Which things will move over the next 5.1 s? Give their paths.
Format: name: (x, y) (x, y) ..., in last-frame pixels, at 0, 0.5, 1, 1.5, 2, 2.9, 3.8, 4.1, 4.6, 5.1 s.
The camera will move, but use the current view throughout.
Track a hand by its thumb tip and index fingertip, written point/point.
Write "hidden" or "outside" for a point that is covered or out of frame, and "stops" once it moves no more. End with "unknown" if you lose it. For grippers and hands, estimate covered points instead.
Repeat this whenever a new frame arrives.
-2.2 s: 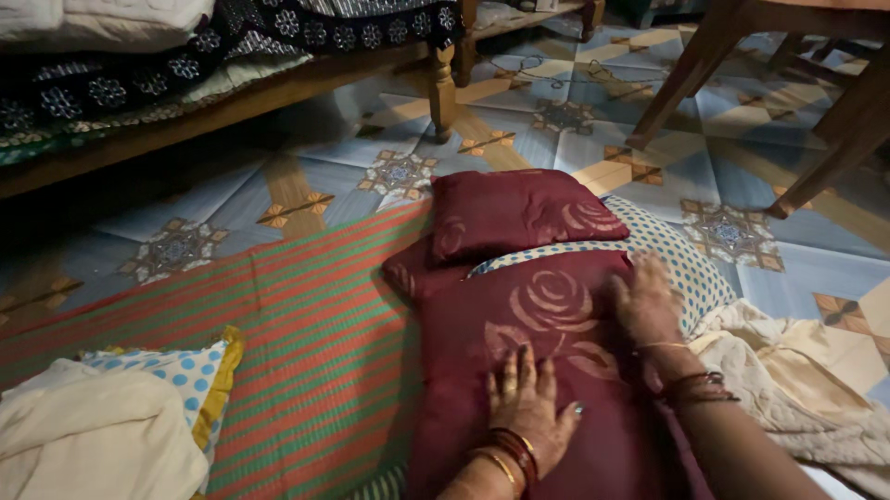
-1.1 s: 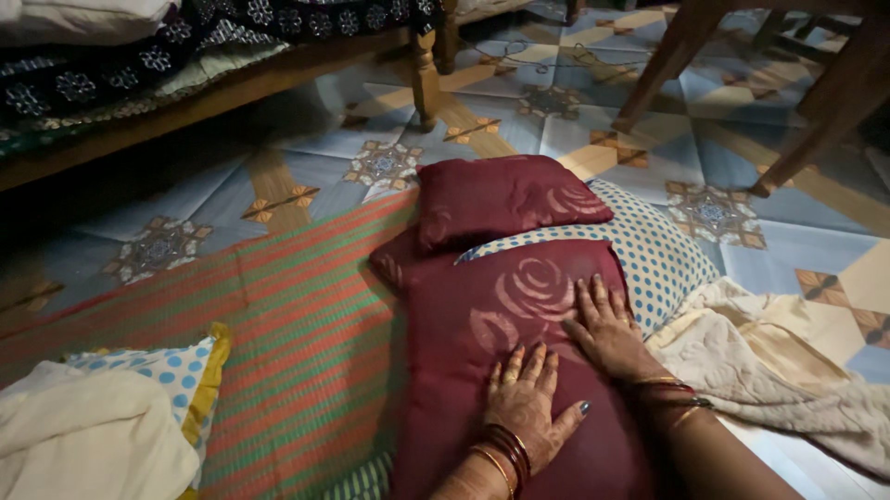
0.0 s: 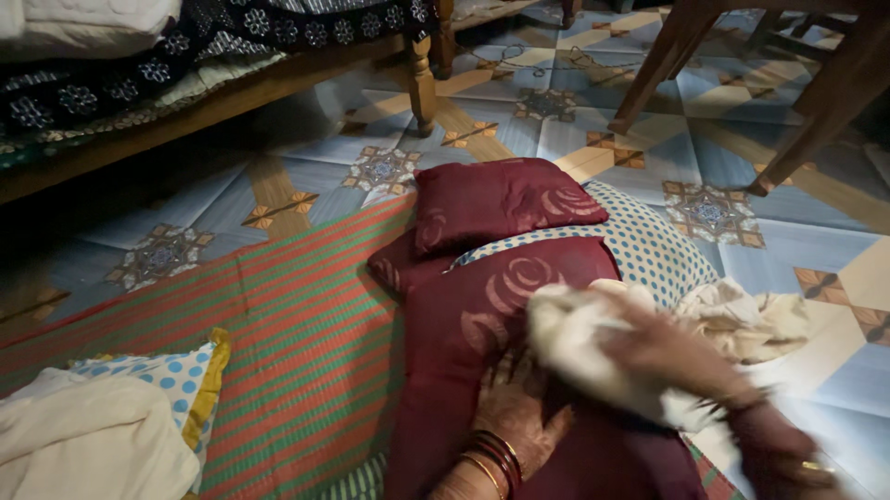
large maroon rose-print pillow: (528, 378) (525, 373) (522, 375) (521, 374) (519, 370) (518, 378) (539, 373) (568, 367) (573, 380) (575, 381)
cream cloth pillow cover: (612, 344) (589, 316) (586, 296) (580, 310) (588, 271) (603, 280) (592, 281) (640, 289) (619, 307) (624, 330)
left hand: (573, 410)/(543, 355) (573, 410)/(537, 355) (570, 413)/(537, 355) (569, 413)/(532, 353) (567, 411)/(536, 355) (554, 411)/(531, 364) (490, 358)/(440, 293) (542, 369)/(499, 282) (580, 398)/(533, 336) (578, 401)/(525, 344)
right hand: (610, 343)/(607, 308) (544, 307)/(539, 291) (556, 311)/(569, 259) (542, 329)/(525, 293) (539, 274)/(547, 248) (554, 281)/(567, 250) (548, 281)/(554, 252) (646, 229)/(650, 224) (530, 288)/(520, 251) (562, 347)/(526, 328)

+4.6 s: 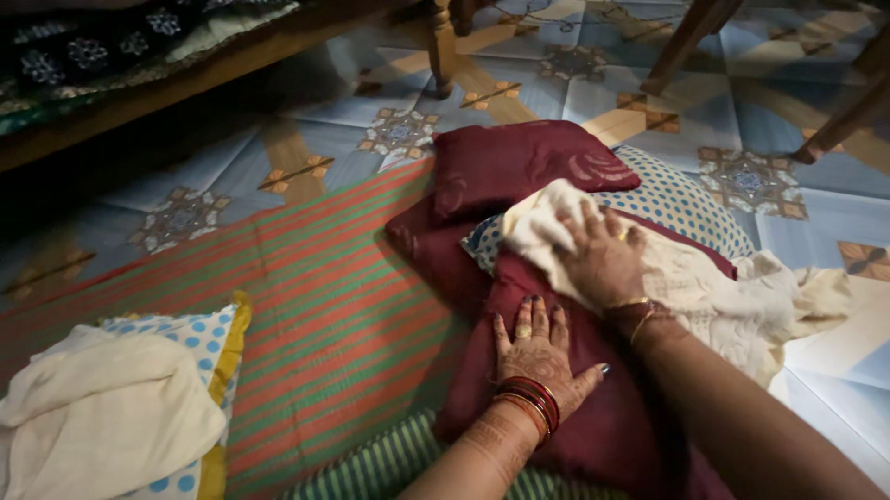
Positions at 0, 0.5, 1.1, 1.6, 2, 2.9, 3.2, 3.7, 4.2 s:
large maroon rose-print pillow: (595, 350) (597, 351) (593, 346) (589, 344) (594, 353) (600, 330) (597, 330) (593, 326) (588, 331)
cream cloth pillow cover: (654, 275) (656, 298) (643, 272) (664, 264) (655, 330) (577, 251) (579, 290) (426, 319) (532, 223)
left hand: (602, 369)/(554, 305) (600, 371)/(546, 313) (592, 367)/(535, 309) (591, 369)/(535, 309) (595, 358)/(530, 292) (594, 278)/(565, 234) (572, 317)/(567, 271) (417, 320)/(404, 305) (545, 263)/(564, 211)
right hand: (553, 257)/(544, 218) (583, 317)/(546, 297) (523, 257)/(526, 218) (624, 245)/(645, 214) (640, 281)/(646, 256) (603, 243)/(591, 226) (597, 252)/(583, 231) (571, 276)/(579, 235) (565, 283)/(576, 242)

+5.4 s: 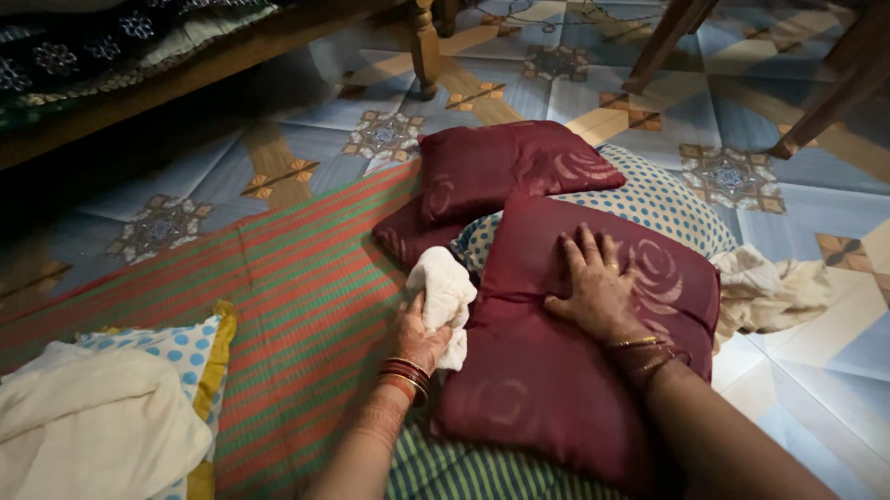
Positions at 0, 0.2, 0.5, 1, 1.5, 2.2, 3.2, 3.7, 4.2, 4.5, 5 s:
large maroon rose-print pillow: (577, 333) (578, 335) (579, 328) (578, 256) (585, 261) (577, 256) (582, 253) (563, 254) (566, 255) (556, 256) (573, 253)
cream cloth pillow cover: (442, 303) (436, 304) (436, 293) (398, 235) (487, 240) (470, 260) (527, 289) (586, 283) (650, 340) (660, 326) (681, 329)
left hand: (448, 328)/(431, 290) (449, 319)/(436, 294) (448, 315)/(424, 282) (420, 265)/(380, 229) (504, 279)/(531, 244) (476, 262)/(464, 221) (541, 262)/(530, 245) (541, 331)/(512, 295) (558, 359)/(528, 290) (591, 396)/(610, 327) (565, 350)/(593, 319)
right hand: (547, 304)/(565, 233) (543, 296)/(559, 246) (551, 273)/(559, 265) (536, 223)/(549, 187) (544, 271)/(552, 229) (555, 255)/(555, 226) (543, 304)/(556, 236) (559, 319)/(559, 256) (634, 375)/(671, 314) (638, 343)/(688, 323) (681, 336)/(724, 307)

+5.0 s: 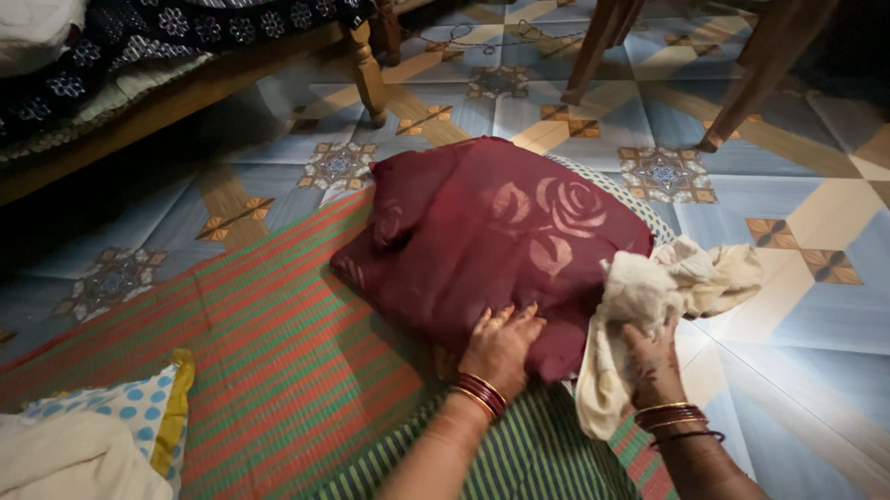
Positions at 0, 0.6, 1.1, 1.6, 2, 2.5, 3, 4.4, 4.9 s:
large maroon rose-print pillow: (515, 258) (495, 268) (489, 268) (533, 223) (534, 176) (533, 304) (534, 292) (535, 292) (536, 282)
cream cloth pillow cover: (626, 319) (525, 307) (636, 301) (678, 250) (649, 176) (553, 236) (531, 247) (521, 258) (405, 303)
left hand: (516, 353)/(540, 320) (432, 409)/(455, 342) (440, 373)/(452, 329) (477, 268)/(461, 225) (459, 172)/(459, 233) (452, 304)/(395, 283) (531, 353)/(478, 292) (507, 345)/(442, 289) (314, 315)/(325, 313)
right hand: (626, 327)/(663, 295) (513, 371)/(518, 311) (637, 315)/(667, 291) (685, 253)/(666, 244) (598, 231)/(609, 207) (559, 242)/(587, 181) (528, 294)/(525, 258) (485, 311)/(499, 266) (410, 385)/(395, 319)

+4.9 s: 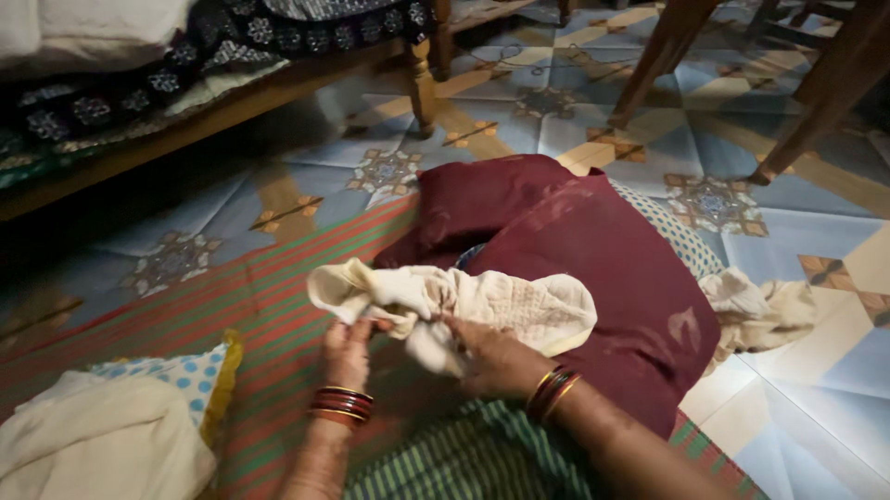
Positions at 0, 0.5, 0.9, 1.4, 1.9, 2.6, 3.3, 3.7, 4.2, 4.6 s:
cream cloth pillow cover: (456, 306) (357, 318) (344, 391) (315, 403) (276, 367) (322, 412) (325, 369) (336, 360) (328, 352) (333, 358)
left hand: (370, 310)/(378, 309) (228, 389)/(230, 384) (338, 401)/(304, 352) (241, 383)/(237, 375) (218, 386)/(201, 374) (318, 433)/(326, 405) (346, 436)/(328, 407) (344, 448)/(330, 431) (331, 421)/(311, 414) (325, 430)/(317, 422)
right hand: (458, 384)/(447, 320) (481, 240)/(480, 244) (343, 326)/(350, 318) (413, 365)/(417, 359) (410, 285)/(388, 268) (388, 333)/(372, 325) (426, 395)/(420, 360) (449, 385)/(434, 358) (429, 356)/(430, 316) (431, 390)/(452, 362)

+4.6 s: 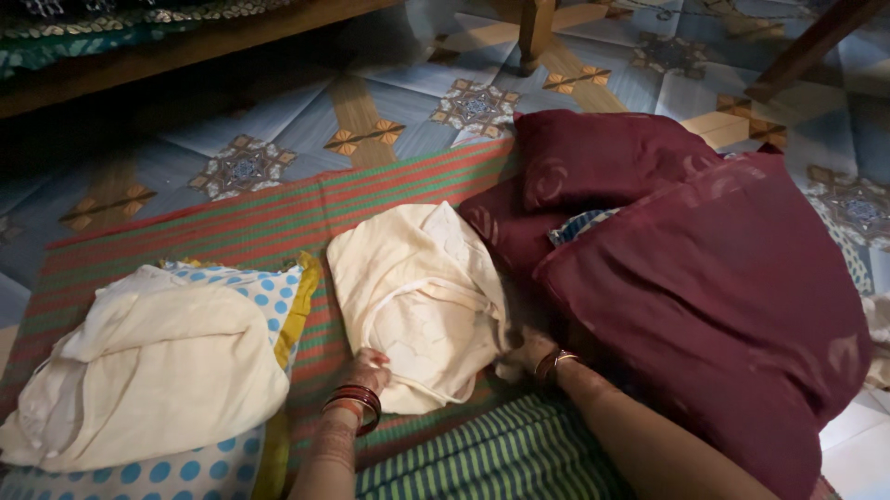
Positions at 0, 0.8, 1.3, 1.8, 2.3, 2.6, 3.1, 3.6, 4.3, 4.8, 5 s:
large maroon rose-print pillow: (715, 294) (715, 294) (715, 294) (713, 291) (709, 288) (668, 299) (542, 371) (531, 383) (493, 409) stops
cream cloth pillow cover: (417, 306) (377, 144) (410, 263) (409, 264) (406, 268) (395, 275) (400, 251) stops
left hand: (388, 372)/(380, 362) (297, 205)/(274, 154) (356, 363)/(343, 356) (391, 373)/(384, 347) (395, 370)/(386, 348) (415, 336)/(416, 330) (362, 340)/(370, 319) (408, 356)/(410, 354) (358, 339)/(324, 322) (363, 347)/(340, 322) (365, 346)/(338, 322)
right hand: (497, 354)/(520, 329) (481, 148)/(480, 116) (490, 331)/(476, 315) (541, 291)/(530, 264) (578, 336)/(583, 301) (566, 354)/(549, 293) (380, 354)/(378, 346) (521, 293)/(545, 249) (505, 322)/(538, 285) (506, 327)/(513, 282) (503, 318)/(522, 281)

